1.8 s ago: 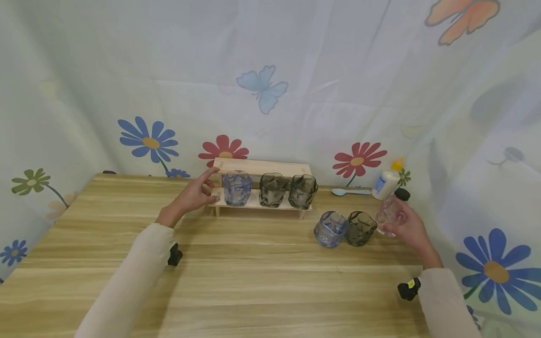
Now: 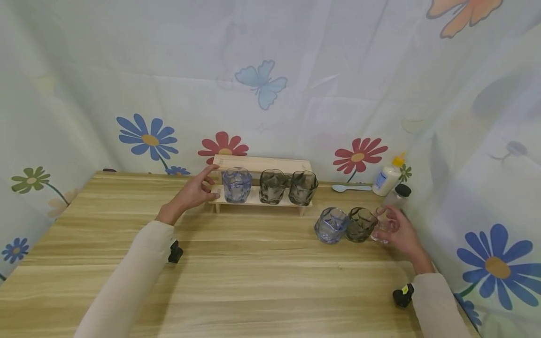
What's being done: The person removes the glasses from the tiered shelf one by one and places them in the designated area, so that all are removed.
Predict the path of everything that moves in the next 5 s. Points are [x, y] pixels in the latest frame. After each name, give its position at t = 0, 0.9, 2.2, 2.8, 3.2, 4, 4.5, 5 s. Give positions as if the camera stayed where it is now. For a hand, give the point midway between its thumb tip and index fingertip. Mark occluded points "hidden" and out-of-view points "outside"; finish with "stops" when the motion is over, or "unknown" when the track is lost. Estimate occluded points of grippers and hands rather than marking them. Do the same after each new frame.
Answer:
right hand: [371, 218] [381, 203] [321, 181] [302, 181] [295, 182] unknown

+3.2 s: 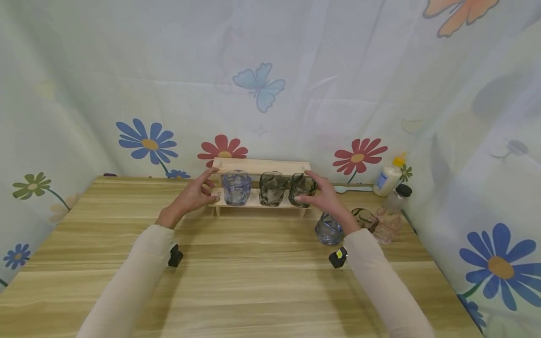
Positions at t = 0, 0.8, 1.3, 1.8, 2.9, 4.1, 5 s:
dark green glass: [303, 190] [302, 190] [301, 191] [302, 191] [315, 189] [333, 205] [344, 221]

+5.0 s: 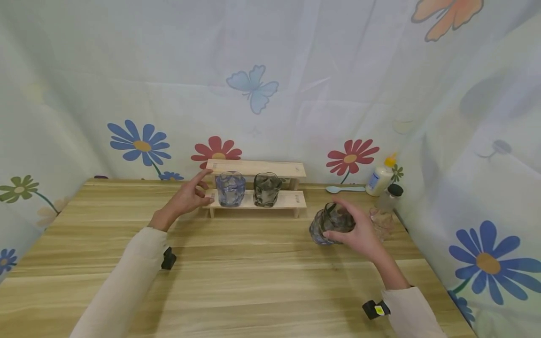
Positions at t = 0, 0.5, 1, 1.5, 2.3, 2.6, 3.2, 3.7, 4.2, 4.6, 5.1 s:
dark green glass: [337, 221] [341, 231] [340, 241] [338, 245] [335, 251] stops
right hand: [322, 214] [326, 225] [325, 234] [324, 241] [322, 246] [322, 247] [321, 247] [325, 242] [329, 227] [320, 219] [309, 210]

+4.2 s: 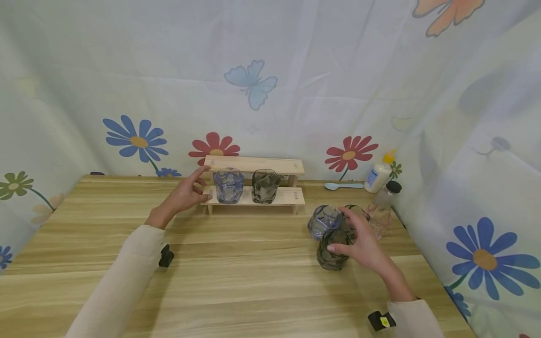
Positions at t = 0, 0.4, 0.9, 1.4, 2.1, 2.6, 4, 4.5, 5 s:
right hand: [327, 225] [319, 216] [307, 207] [295, 202] [282, 190] [270, 187] [254, 178] stops

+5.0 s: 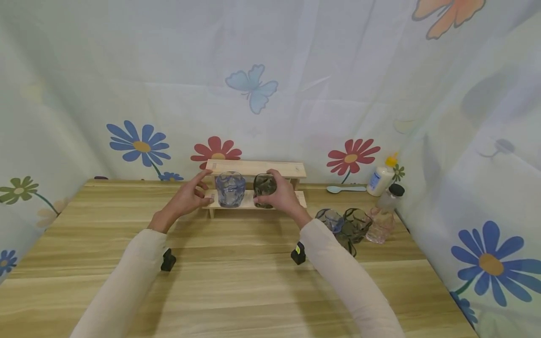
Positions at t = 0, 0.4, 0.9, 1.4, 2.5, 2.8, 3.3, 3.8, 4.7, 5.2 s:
dark green glass: [265, 191] [268, 190] [271, 191] [278, 189] [315, 199] [325, 203] [341, 209] [355, 215] [372, 232] [374, 242]
right hand: [256, 184] [258, 183] [262, 184] [268, 184] [304, 192] [312, 197] [328, 203] [340, 210] [358, 222] [357, 232]

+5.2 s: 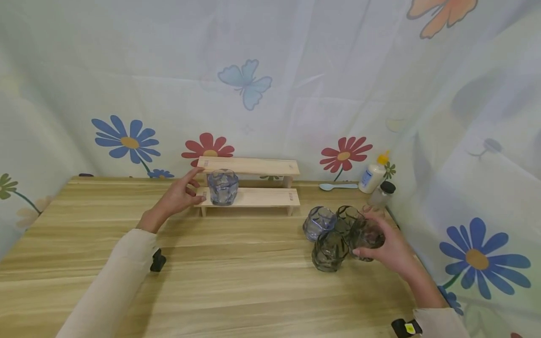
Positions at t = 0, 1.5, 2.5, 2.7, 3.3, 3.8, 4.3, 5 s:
dark green glass: [367, 239] [358, 247] stops
right hand: [350, 229] [346, 241] [354, 215] [342, 206] [301, 191] [276, 188] [254, 186] [234, 186]

